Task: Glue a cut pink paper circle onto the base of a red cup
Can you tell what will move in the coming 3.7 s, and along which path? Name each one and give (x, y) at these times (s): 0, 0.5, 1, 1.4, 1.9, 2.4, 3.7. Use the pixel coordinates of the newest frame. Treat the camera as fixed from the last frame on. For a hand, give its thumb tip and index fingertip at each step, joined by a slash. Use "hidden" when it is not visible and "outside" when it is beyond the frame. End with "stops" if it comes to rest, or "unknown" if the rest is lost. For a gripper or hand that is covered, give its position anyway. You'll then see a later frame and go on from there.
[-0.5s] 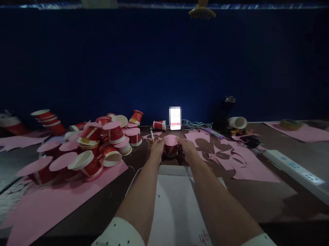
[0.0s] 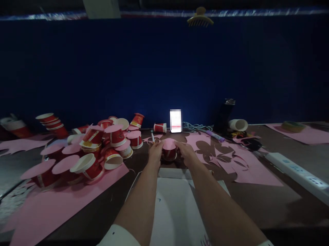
right hand: (175, 141)/(177, 147) (178, 137)/(178, 142) (173, 139)/(171, 138) (174, 139)/(171, 140) (174, 139)/(171, 140) (172, 141)/(170, 140) (180, 136)/(178, 133)

